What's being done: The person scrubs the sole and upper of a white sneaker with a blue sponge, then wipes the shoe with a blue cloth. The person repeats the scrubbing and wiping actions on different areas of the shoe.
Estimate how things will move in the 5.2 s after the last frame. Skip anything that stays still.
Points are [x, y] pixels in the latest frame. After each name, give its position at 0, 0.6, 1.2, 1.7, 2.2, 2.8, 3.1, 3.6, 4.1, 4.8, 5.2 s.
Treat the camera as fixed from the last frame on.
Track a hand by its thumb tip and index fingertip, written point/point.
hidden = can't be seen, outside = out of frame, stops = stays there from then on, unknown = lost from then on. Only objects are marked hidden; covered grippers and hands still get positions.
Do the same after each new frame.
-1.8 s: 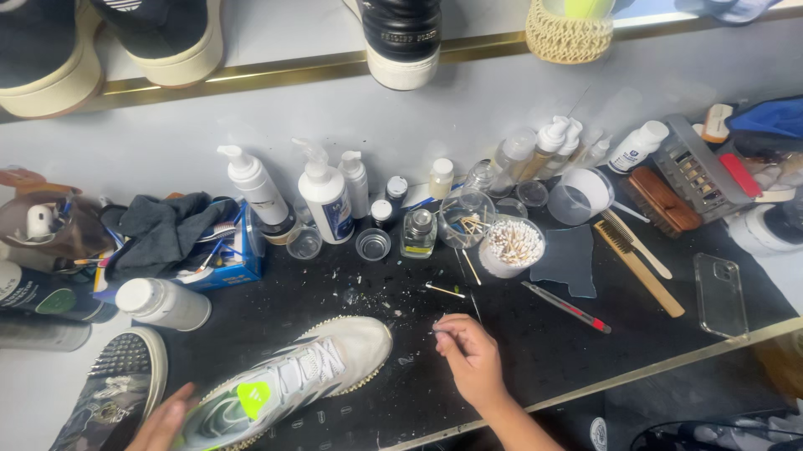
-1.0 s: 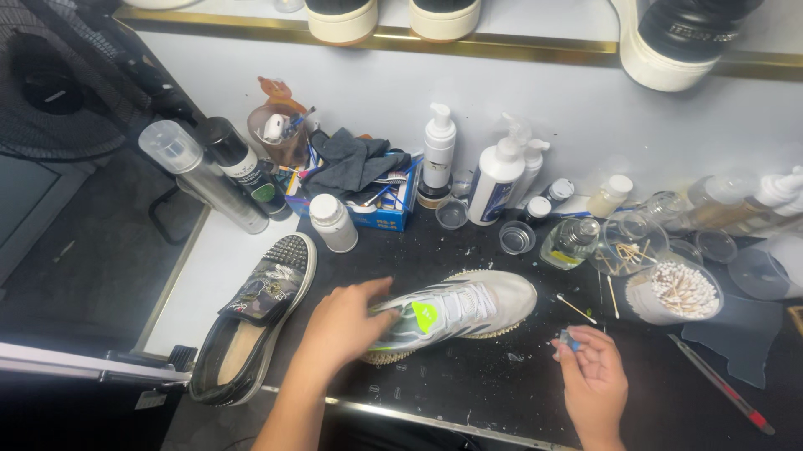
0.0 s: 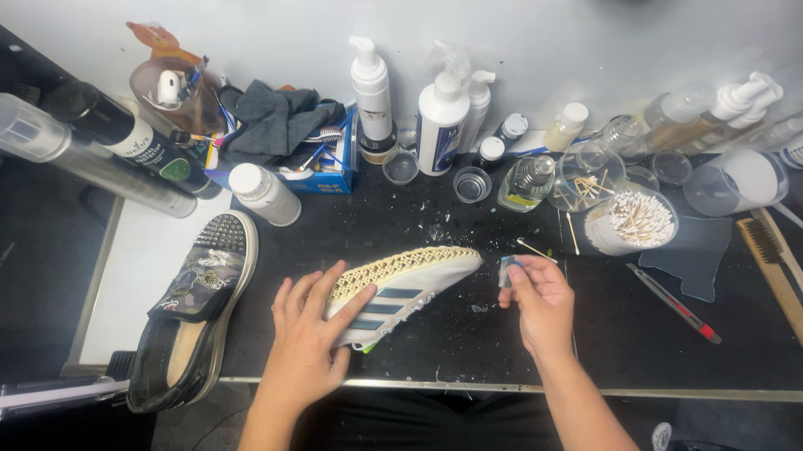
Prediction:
small blue-gray sponge pad: [507, 269] [489, 264] [486, 261] [489, 269] [488, 262] [493, 266] [492, 262] [493, 270] [492, 269] [505, 266] [508, 271]
left hand: [340, 349]/[373, 289] [432, 280]/[413, 245] [430, 280]/[410, 255] [430, 281]/[409, 258] [431, 282]/[410, 259] [429, 280]/[409, 257] [430, 281]/[409, 258] [429, 280]/[409, 257] [429, 280]/[409, 257] [365, 280]/[344, 247] [319, 316]/[273, 298]
right hand: [513, 271]/[513, 261] [492, 267]/[489, 263] [485, 268]/[484, 260] [486, 274]/[487, 269] [483, 267]/[483, 264] [482, 266]/[480, 266] [480, 264]/[480, 263] [483, 266]/[482, 267] [485, 268]/[484, 269] [500, 271]/[504, 263] [509, 267]/[504, 262]

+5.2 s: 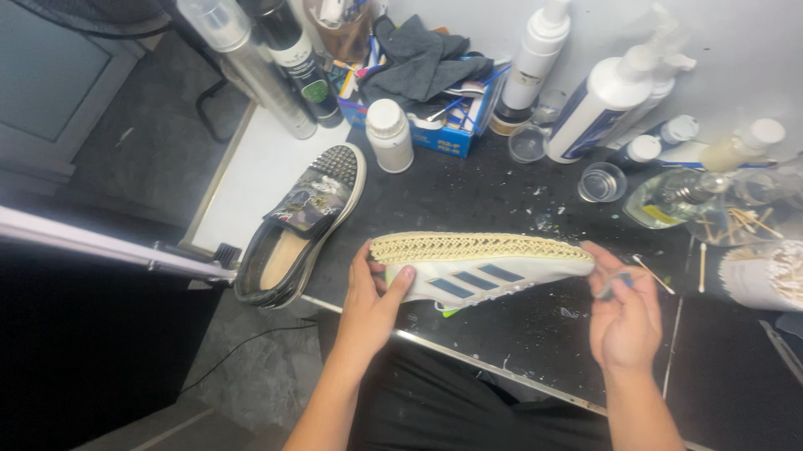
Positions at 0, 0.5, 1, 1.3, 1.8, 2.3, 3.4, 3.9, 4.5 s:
white sneaker with neon green accents: [470, 266] [486, 317] [507, 273] [488, 264] [482, 253] stops
small blue-gray sponge pad: [615, 286] [540, 418] [587, 354] [604, 311] [586, 256] [554, 267] [576, 249] [582, 246] [571, 253]
left hand: [407, 272]/[362, 242] [498, 264]/[476, 212] [488, 326]/[532, 255] [485, 299]/[534, 249] [479, 287]/[535, 254] [481, 286]/[534, 253] stops
right hand: [617, 283]/[613, 275] [536, 432]/[527, 425] [583, 358]/[586, 352] [604, 310]/[610, 302] [590, 265]/[596, 252] [554, 277]/[559, 263] [559, 264]/[564, 256] [566, 265]/[563, 257] [564, 264]/[558, 254]

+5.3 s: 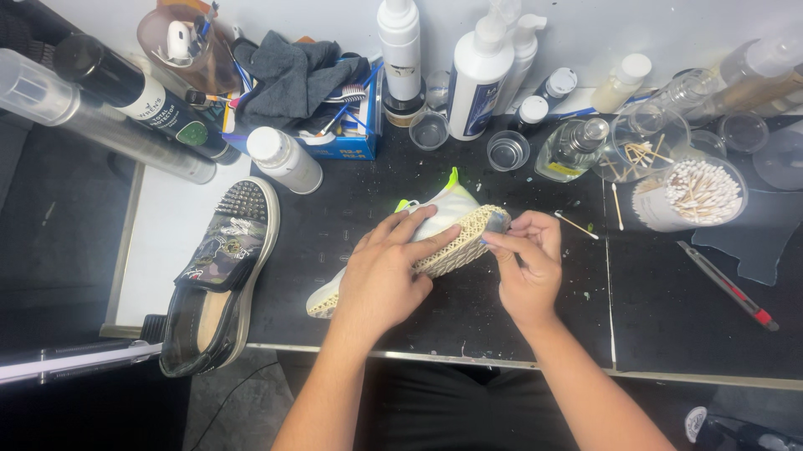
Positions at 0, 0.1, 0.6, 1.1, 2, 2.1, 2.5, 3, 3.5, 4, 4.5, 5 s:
small blue-gray sponge pad: [496, 227] [499, 223] [507, 220] [483, 231] [496, 214] [482, 236] [490, 226] [498, 219] [494, 226] [510, 216] [481, 226] [465, 249]
right hand: [490, 239]/[489, 231] [495, 245]/[493, 233] [507, 231]/[509, 218] [491, 239]/[489, 229] [493, 229]/[490, 221] [487, 235]/[486, 225] [489, 238]/[487, 225] [498, 231]/[493, 220] [492, 232]/[489, 224] [498, 233]/[500, 215] [477, 242]/[477, 227] [480, 255]/[460, 241]

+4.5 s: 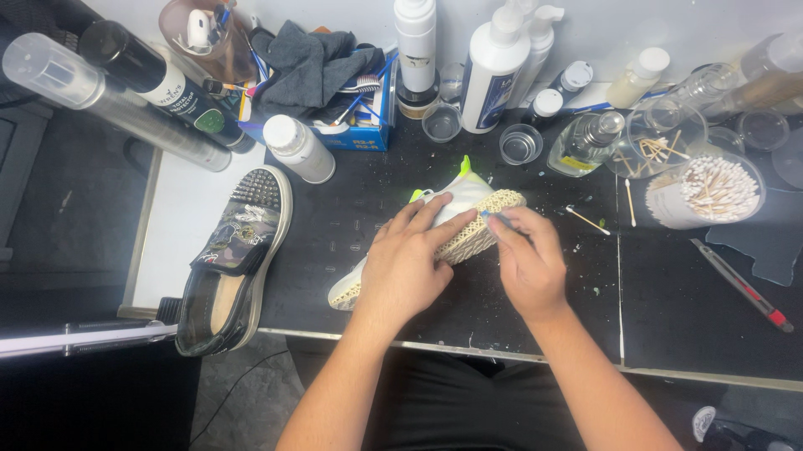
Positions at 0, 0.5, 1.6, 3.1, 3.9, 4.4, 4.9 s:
white sneaker with neon green accents: [429, 238] [428, 240] [429, 241] [431, 240] [462, 227] stops
small blue-gray sponge pad: [493, 217] [476, 240] [471, 246] [486, 234] [491, 223] [468, 242] [487, 233]
right hand: [489, 233]/[489, 218] [492, 246]/[471, 231] [481, 239]/[468, 231] [489, 236]/[488, 234] [485, 227]/[487, 239] [476, 230]/[482, 244] [482, 232]/[483, 247]

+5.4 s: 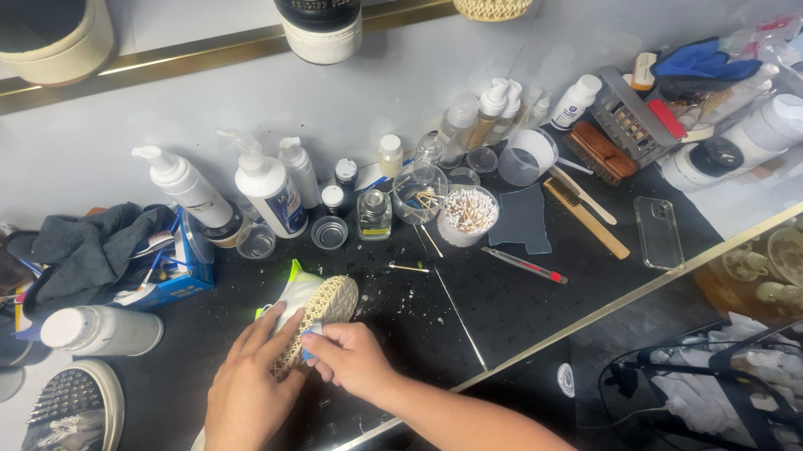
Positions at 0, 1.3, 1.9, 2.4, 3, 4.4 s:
small blue-gray sponge pad: [310, 343] [317, 325] [311, 335] [326, 311] [329, 309] [339, 316]
right hand: [311, 331]/[315, 350] [315, 320]/[317, 338] [312, 322]/[314, 341] [318, 318]/[316, 335] [325, 306]/[321, 321] [342, 318]/[338, 330]

